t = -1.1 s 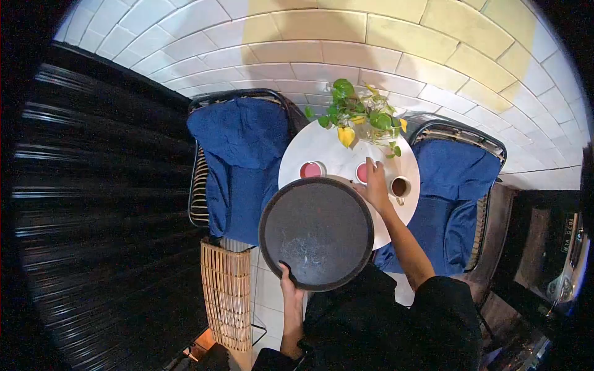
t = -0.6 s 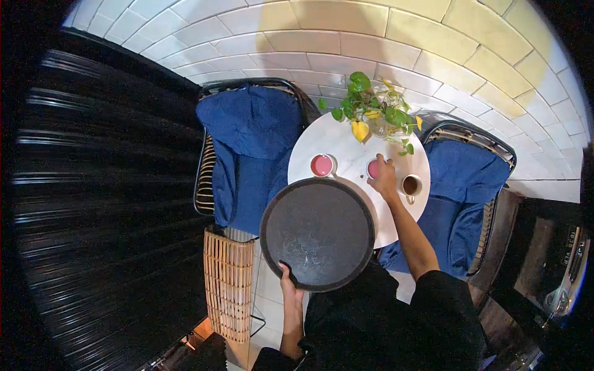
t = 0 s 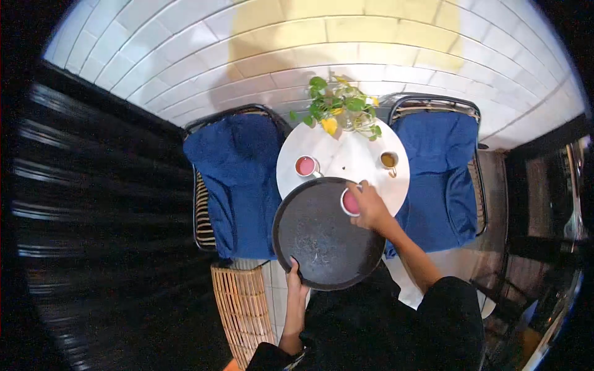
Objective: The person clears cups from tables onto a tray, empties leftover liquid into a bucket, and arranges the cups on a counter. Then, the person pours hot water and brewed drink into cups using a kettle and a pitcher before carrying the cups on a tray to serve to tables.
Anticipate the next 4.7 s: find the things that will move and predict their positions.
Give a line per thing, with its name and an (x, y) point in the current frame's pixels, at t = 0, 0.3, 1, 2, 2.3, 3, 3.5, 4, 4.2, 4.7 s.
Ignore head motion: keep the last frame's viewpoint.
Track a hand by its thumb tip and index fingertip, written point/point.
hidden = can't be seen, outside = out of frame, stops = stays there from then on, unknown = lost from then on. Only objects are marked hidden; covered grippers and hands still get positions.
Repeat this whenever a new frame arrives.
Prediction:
round dark brown tray: (328, 234) (341, 251) (410, 304) (466, 357) (482, 357) (500, 326) (482, 327) (475, 322) stops
small white mug: (353, 202) (359, 254) (429, 328) (471, 370) (484, 367) (507, 348) (497, 326) (485, 317) (486, 321) (488, 329)
left hand: (292, 255)/(299, 251) (298, 263)/(304, 258) (383, 295)/(382, 286) (476, 344)/(470, 340) (495, 341)/(488, 336) (501, 322)/(495, 319) (483, 324)/(472, 323) (473, 319)/(465, 317) stops
right hand: (355, 216)/(351, 181) (357, 267)/(361, 234) (417, 333)/(445, 323) outside outside (504, 353)/(500, 354) (496, 330)/(492, 332) (486, 316)/(483, 316) (488, 317)/(484, 318) (491, 321)/(488, 322)

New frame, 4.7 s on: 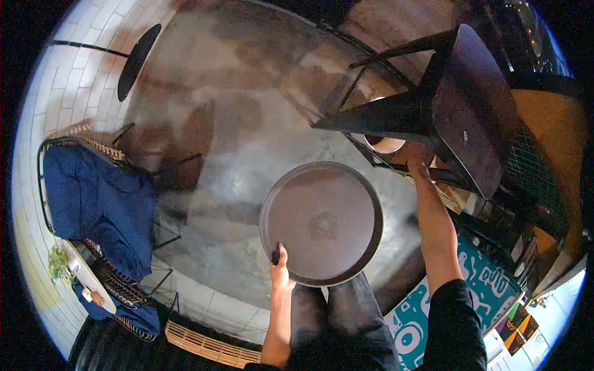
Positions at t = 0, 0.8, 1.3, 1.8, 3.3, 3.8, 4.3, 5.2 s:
round dark brown tray: (321, 224) (357, 264) (405, 332) outside outside outside outside outside
small white mug: (408, 173) (408, 255) (411, 353) outside outside outside outside outside
left hand: (282, 244)/(283, 239) (317, 262)/(302, 250) (403, 332)/(392, 314) outside/(395, 368) outside outside outside outside
right hand: (413, 140)/(411, 143) (410, 272)/(399, 279) (404, 363)/(392, 362) outside outside outside outside outside

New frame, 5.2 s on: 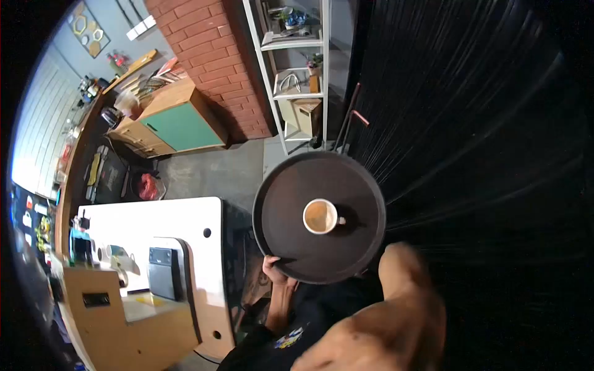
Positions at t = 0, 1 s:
round dark brown tray: (319, 218) (237, 132)
small white mug: (320, 216) (236, 132)
left hand: (274, 253)/(283, 239) (223, 176)/(222, 163)
right hand: outside (202, 33)/(191, 37)

